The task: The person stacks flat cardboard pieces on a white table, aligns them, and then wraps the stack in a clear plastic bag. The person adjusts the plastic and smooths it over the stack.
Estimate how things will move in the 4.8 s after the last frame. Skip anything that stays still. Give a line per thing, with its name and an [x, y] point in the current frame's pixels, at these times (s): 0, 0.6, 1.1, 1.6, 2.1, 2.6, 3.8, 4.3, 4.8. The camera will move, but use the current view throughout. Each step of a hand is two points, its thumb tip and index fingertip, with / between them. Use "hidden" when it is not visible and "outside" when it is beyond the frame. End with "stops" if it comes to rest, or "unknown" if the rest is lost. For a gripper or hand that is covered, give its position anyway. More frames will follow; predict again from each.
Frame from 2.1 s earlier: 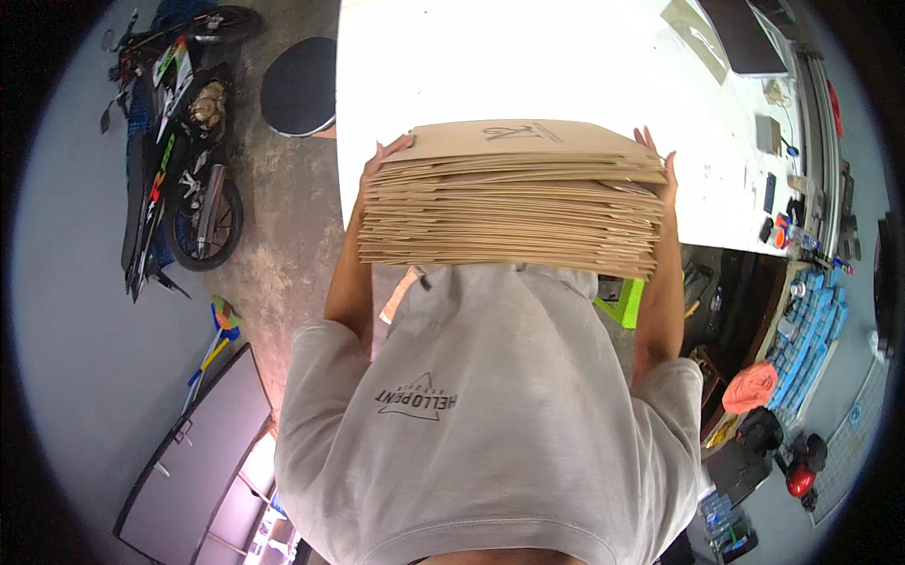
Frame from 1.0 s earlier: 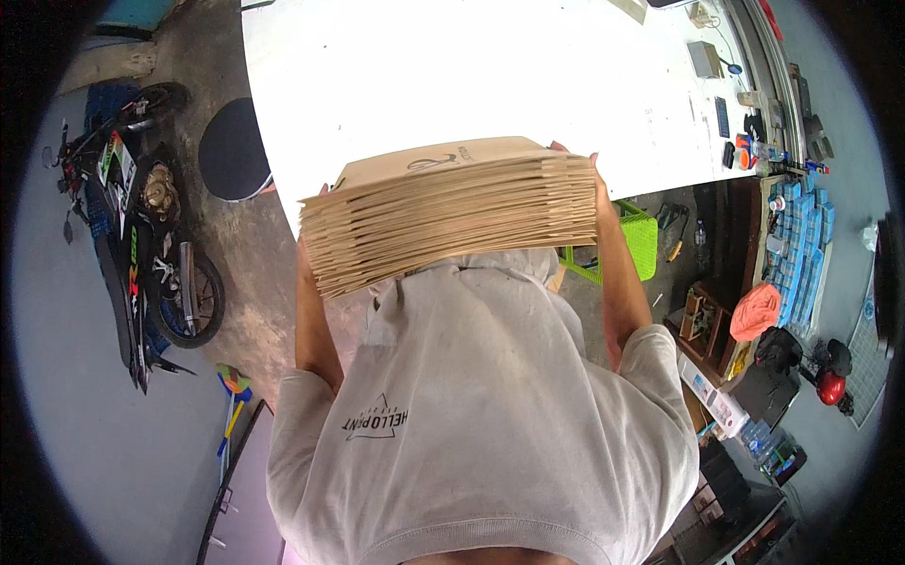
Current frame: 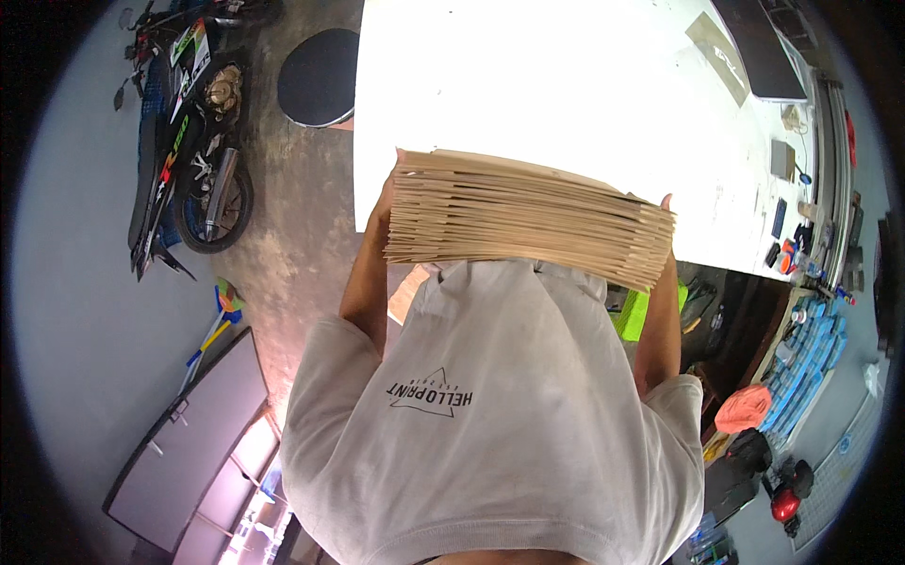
stack of brown paper bags: [526, 215] [525, 215] [506, 212] [496, 199] [469, 203] [574, 314] [598, 315] [589, 285] [634, 268]
left hand: [405, 158]/[430, 163] [441, 168]/[442, 163] [415, 144]/[432, 152] [392, 249]/[407, 247] [416, 244]/[420, 204] [460, 320]/[456, 278] [513, 280]/[507, 252] [541, 227]/[526, 220] [593, 180]/[575, 163]
right hand: [651, 197]/[629, 193] [603, 229]/[607, 194] [562, 246]/[570, 212] [571, 228]/[582, 210] [617, 268]/[637, 245] [635, 349]/[643, 330] [635, 327]/[639, 306] [644, 276]/[635, 268] [708, 261]/[691, 248]

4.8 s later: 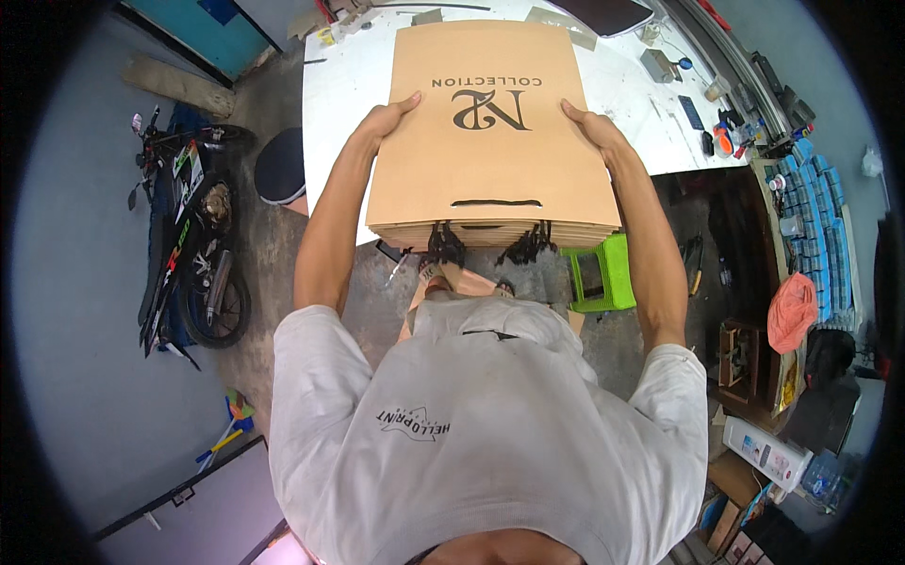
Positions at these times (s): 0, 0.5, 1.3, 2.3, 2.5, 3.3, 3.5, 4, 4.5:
stack of brown paper bags: [489, 130] [481, 148] [433, 161] [429, 129] stops
clear plastic bag: [556, 76] [556, 76] [556, 76] [556, 76] [556, 76] [582, 72] [588, 106] [531, 97] [443, 118]
left hand: [423, 94]/[423, 104] [420, 124]/[413, 140] [399, 176]/[398, 183] [390, 155]/[390, 159] [369, 154]/[358, 160] [549, 130]/[550, 155] [537, 116]/[536, 128] [455, 94]/[449, 93] [328, 172]/[338, 168]
right hand: [562, 102]/[557, 117] [549, 129]/[547, 142] [485, 160]/[491, 167] [484, 139]/[493, 150] [524, 150]/[534, 157] [622, 160]/[624, 163] [654, 214]/[654, 215] [627, 197]/[626, 196] [562, 123]/[560, 121]

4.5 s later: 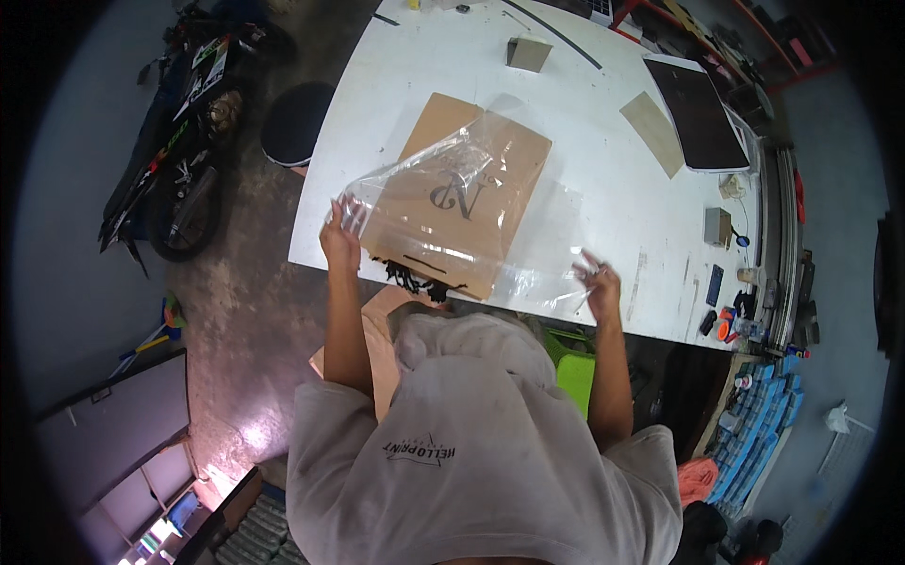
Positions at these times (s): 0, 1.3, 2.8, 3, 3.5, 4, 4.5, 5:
clear plastic bag: [478, 215] [462, 216] [464, 220] [475, 216] [521, 205] [603, 236] [615, 228] [625, 226]
left hand: [328, 210]/[342, 201] [347, 241]/[354, 243] [359, 263]/[361, 266] [371, 259]/[373, 264] [441, 201]/[439, 199] [555, 258]/[550, 257] [461, 242]/[459, 238] [365, 188]/[363, 202]
right hand: [590, 277]/[590, 272] [561, 305]/[556, 305] [547, 305]/[542, 301] [564, 292]/[556, 291] [594, 301]/[588, 303] [635, 339]/[631, 338] [674, 311]/[676, 330] [522, 241]/[527, 250]

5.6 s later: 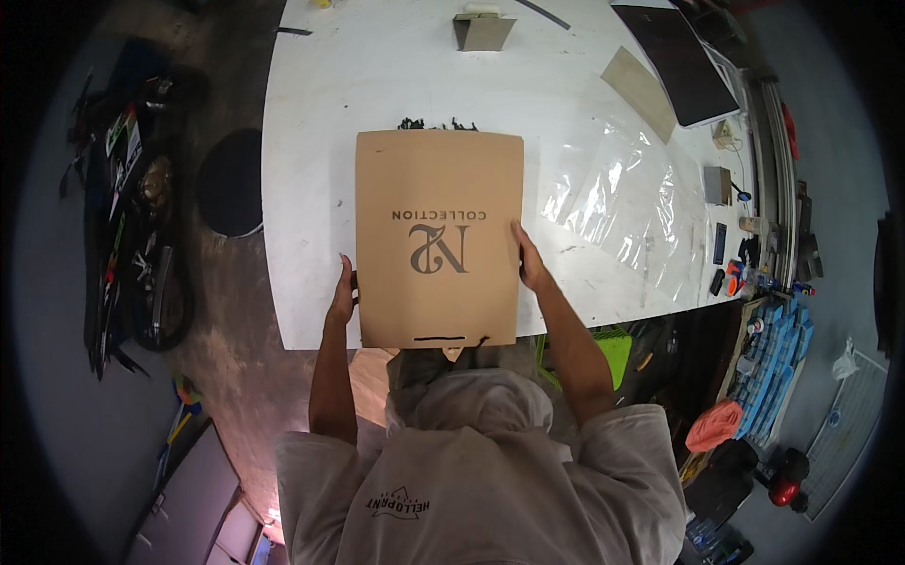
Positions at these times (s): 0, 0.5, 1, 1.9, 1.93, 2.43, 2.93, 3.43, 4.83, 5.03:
stack of brown paper bags: [438, 237] [429, 252] [437, 267] [434, 277] [434, 277] [435, 274] [437, 271] [427, 268] [439, 241] [439, 241]
clear plastic bag: [622, 202] [622, 202] [622, 202] [622, 202] [622, 202] [622, 202] [622, 202] [622, 202] [631, 312] [651, 334]
left hand: [340, 255]/[369, 269] [445, 332]/[454, 318] [385, 332]/[383, 328] [347, 243]/[342, 259] [346, 245]/[341, 260] [339, 247]/[344, 252] [335, 257]/[349, 255] [343, 245]/[336, 244] [594, 422]/[608, 418] [623, 454]/[626, 451]
right hand: [519, 223]/[506, 225] [446, 198]/[447, 188] [506, 205]/[536, 172] [519, 232]/[535, 225] [518, 233]/[535, 226] [521, 225]/[536, 221] [534, 216]/[530, 227] [552, 201]/[554, 214] [706, 466]/[686, 463] [709, 474]/[689, 475]

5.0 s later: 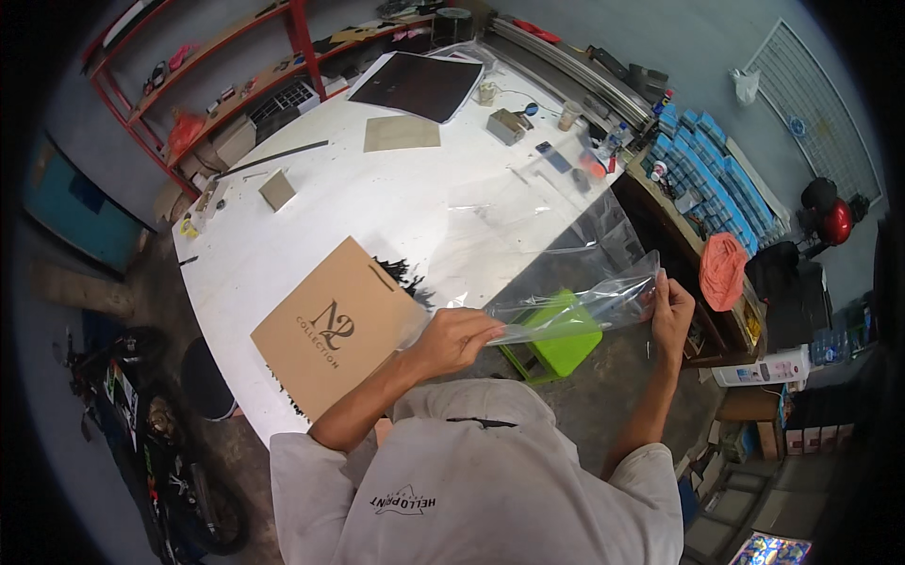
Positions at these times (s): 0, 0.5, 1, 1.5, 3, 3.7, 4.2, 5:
clear plastic bag: [552, 261] [559, 282] [575, 277] [521, 332] [490, 335] [457, 344] [475, 387] [479, 447]
left hand: [497, 332]/[499, 328] [588, 350]/[586, 355] [583, 307]/[574, 317] [574, 350]/[575, 353] [423, 338]/[416, 339] [436, 408]/[425, 401] [450, 462]/[441, 459] [458, 522]/[451, 529]
right hand: [660, 273]/[648, 298] [681, 291]/[673, 309] [696, 296]/[695, 306] [582, 343]/[583, 358] [521, 301]/[521, 291] [500, 326]/[503, 319] [537, 347]/[532, 347] [496, 394]/[494, 390]

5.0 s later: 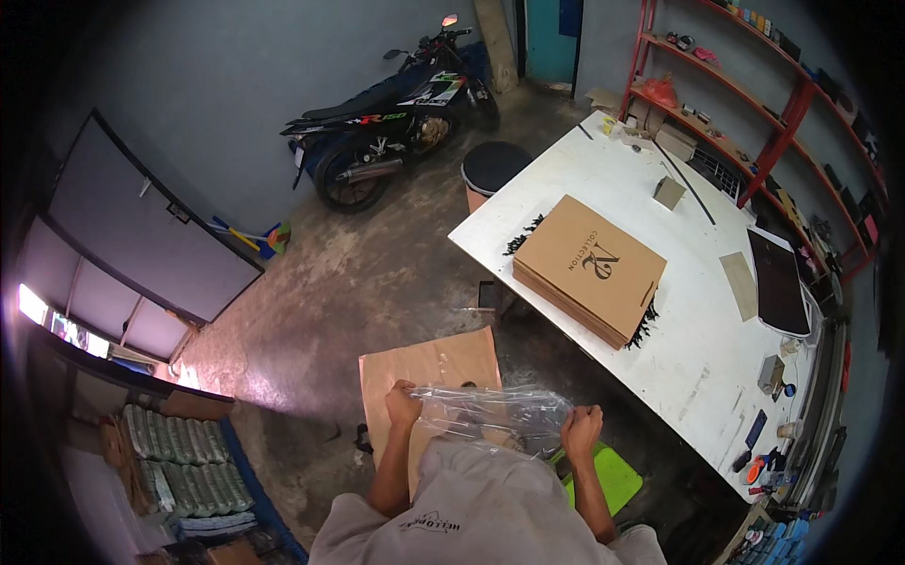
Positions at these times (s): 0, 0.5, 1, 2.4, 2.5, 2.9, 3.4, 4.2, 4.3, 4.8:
clear plastic bag: [492, 417] [477, 371] [454, 352] [469, 385] [469, 381] [474, 353] [502, 361] [513, 358] [510, 359] [503, 347]
left hand: [421, 392]/[412, 385] [418, 348]/[411, 346] [396, 345]/[390, 343] [410, 383]/[401, 383] [408, 372]/[399, 372] [422, 338]/[412, 338] [451, 356]/[441, 356] [464, 354]/[451, 356] [464, 354]/[451, 355] [459, 346]/[446, 345]
right hand: [573, 413]/[578, 410] [549, 378]/[548, 370] [526, 346]/[525, 345] [541, 378]/[545, 387] [536, 370]/[542, 379] [532, 354]/[542, 364] [554, 361]/[564, 367] [557, 353]/[561, 356] [557, 352]/[559, 356] [554, 345]/[556, 356]

